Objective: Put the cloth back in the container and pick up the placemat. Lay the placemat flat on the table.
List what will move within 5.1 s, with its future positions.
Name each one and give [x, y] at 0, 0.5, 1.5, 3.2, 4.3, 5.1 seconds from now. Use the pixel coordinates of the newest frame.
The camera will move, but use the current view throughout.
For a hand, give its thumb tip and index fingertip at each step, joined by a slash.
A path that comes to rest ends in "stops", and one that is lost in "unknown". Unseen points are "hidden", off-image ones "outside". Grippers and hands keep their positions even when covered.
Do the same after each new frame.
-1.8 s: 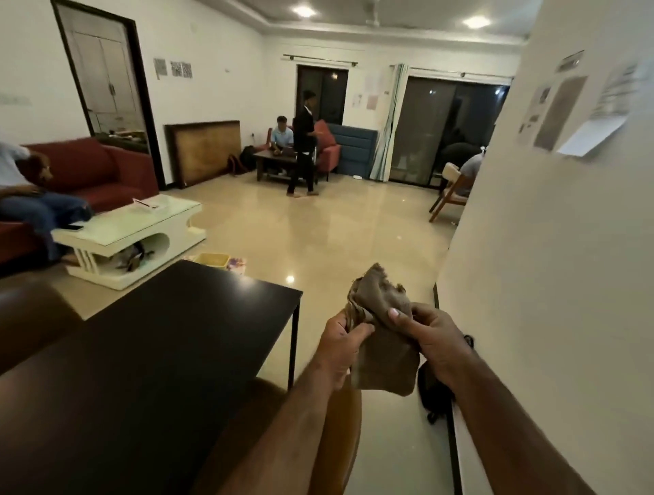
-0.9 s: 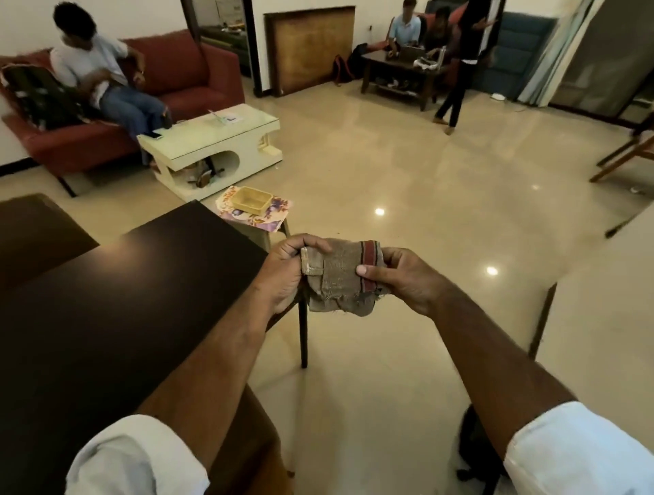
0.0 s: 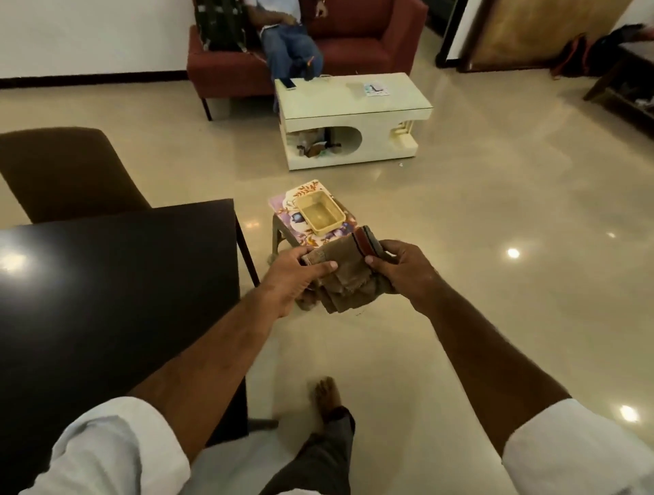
brown cloth with red stripe: [345, 272] [334, 191] [320, 209] [322, 209] [322, 209] hidden
yellow plastic basket: [320, 211] [320, 211] [320, 211] [320, 208] [322, 139] hidden
purple floral placemat: [315, 216] [315, 216] [315, 216] [357, 139] [83, 65] outside
left hand: [336, 266]/[327, 255] [323, 190]/[314, 187] [305, 208]/[298, 207] [316, 222]/[315, 224] [108, 147]/[112, 144] outside
right hand: [366, 259]/[365, 245] [351, 187]/[347, 179] [324, 202]/[328, 199] [383, 158]/[381, 155] [191, 91]/[184, 93] [41, 190]/[31, 189]

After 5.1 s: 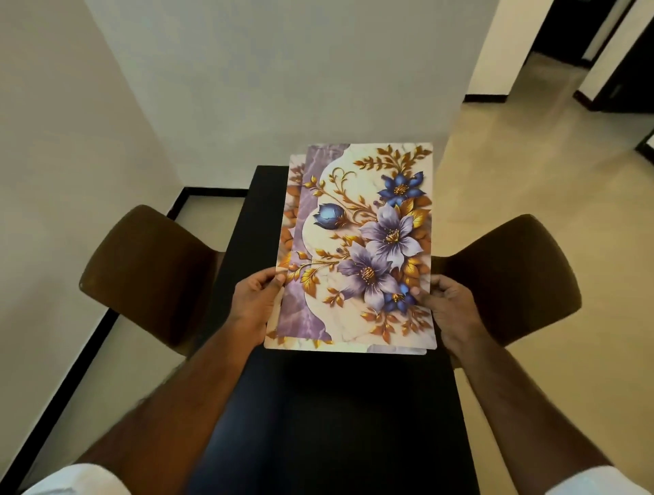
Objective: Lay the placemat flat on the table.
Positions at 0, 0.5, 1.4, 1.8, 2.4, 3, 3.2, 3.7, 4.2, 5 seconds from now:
purple floral placemat: [360, 245] [346, 238] [371, 262] [374, 265] [371, 270] [373, 269] [382, 272] [386, 271] [388, 271] [384, 265]
purple floral placemat: [345, 255] [299, 255] [266, 272] [264, 273] [264, 272] stops
left hand: [282, 274]/[285, 271] [250, 281]/[254, 279] [220, 280]/[214, 283] [217, 280]/[212, 283] [218, 280]/[212, 283] [326, 269]/[328, 275] [338, 275]/[338, 276] [345, 273]/[341, 276] [347, 272]/[340, 276] [278, 292]/[266, 266]
right hand: [412, 294]/[412, 286] [387, 278]/[385, 273] [396, 298]/[396, 295] [400, 300]/[402, 299] [399, 304]/[402, 303] [413, 300]/[411, 297] [421, 295]/[424, 291] [432, 292]/[437, 294] [433, 292]/[439, 294] [360, 285]/[376, 266]

